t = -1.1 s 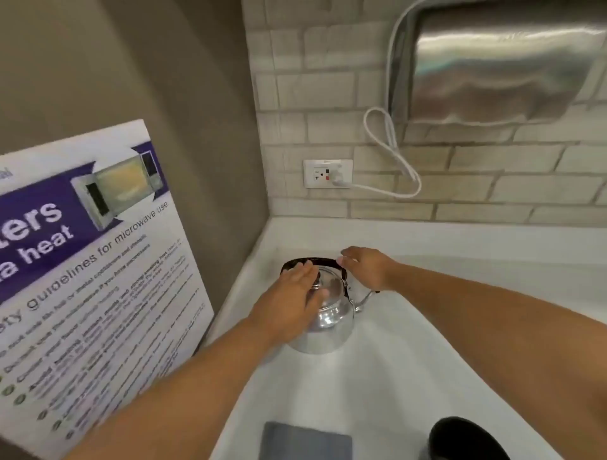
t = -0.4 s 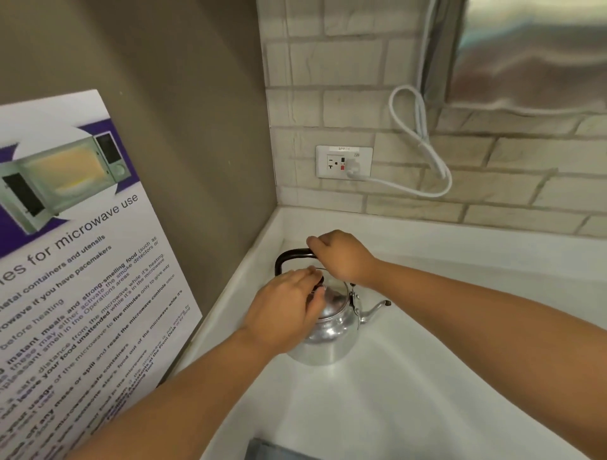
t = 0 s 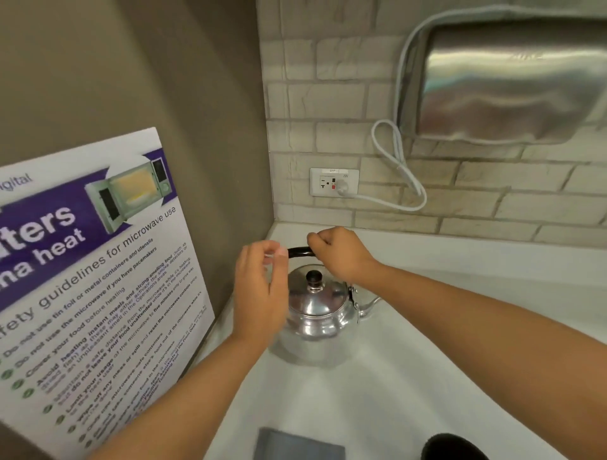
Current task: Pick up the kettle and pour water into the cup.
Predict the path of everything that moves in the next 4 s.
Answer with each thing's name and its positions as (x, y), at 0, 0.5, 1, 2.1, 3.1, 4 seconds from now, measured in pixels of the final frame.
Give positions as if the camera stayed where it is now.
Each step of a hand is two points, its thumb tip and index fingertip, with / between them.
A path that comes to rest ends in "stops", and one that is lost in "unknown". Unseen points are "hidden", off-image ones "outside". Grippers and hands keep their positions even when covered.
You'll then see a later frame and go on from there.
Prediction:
silver kettle with black handle: (315, 311) (290, 417) outside outside outside (323, 386)
left hand: (280, 247)/(285, 249) (272, 260)/(260, 311) (298, 337)/(266, 387) (446, 330)/(399, 361) (421, 335)/(382, 370) (294, 269)/(273, 302)
right hand: (312, 236)/(328, 257) (335, 265)/(338, 288) (509, 457)/outside (502, 456)/outside (502, 458)/outside (422, 300)/(407, 324)

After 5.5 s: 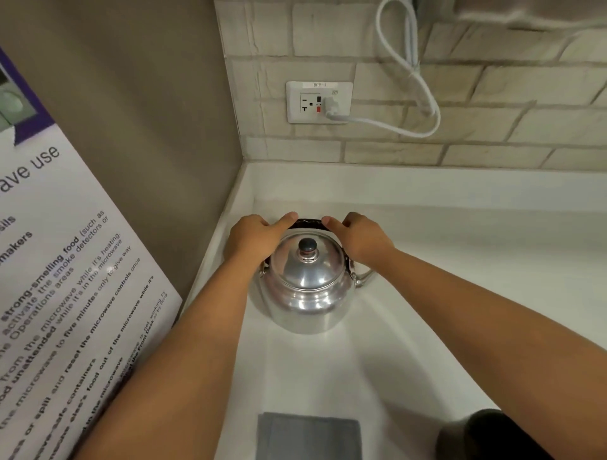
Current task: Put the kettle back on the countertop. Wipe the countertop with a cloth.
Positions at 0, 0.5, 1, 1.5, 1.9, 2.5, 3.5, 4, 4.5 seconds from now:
gray folded cloth: (309, 443) (309, 443) (305, 457) (323, 382) (321, 454) (430, 329) (543, 397) outside outside
left hand: (296, 210)/(269, 236) (314, 270)/(293, 276) outside/(327, 423) (368, 407)/(348, 351) outside/(350, 420) (442, 328)/(437, 300) (397, 354)/(384, 315) (414, 448)/(385, 390) outside/(388, 405)
right hand: (325, 215)/(344, 236) (387, 228)/(394, 238) (536, 449)/(513, 405) outside/(515, 402) outside/(518, 403) (526, 362)/(502, 346) (526, 410)/(532, 361) outside outside

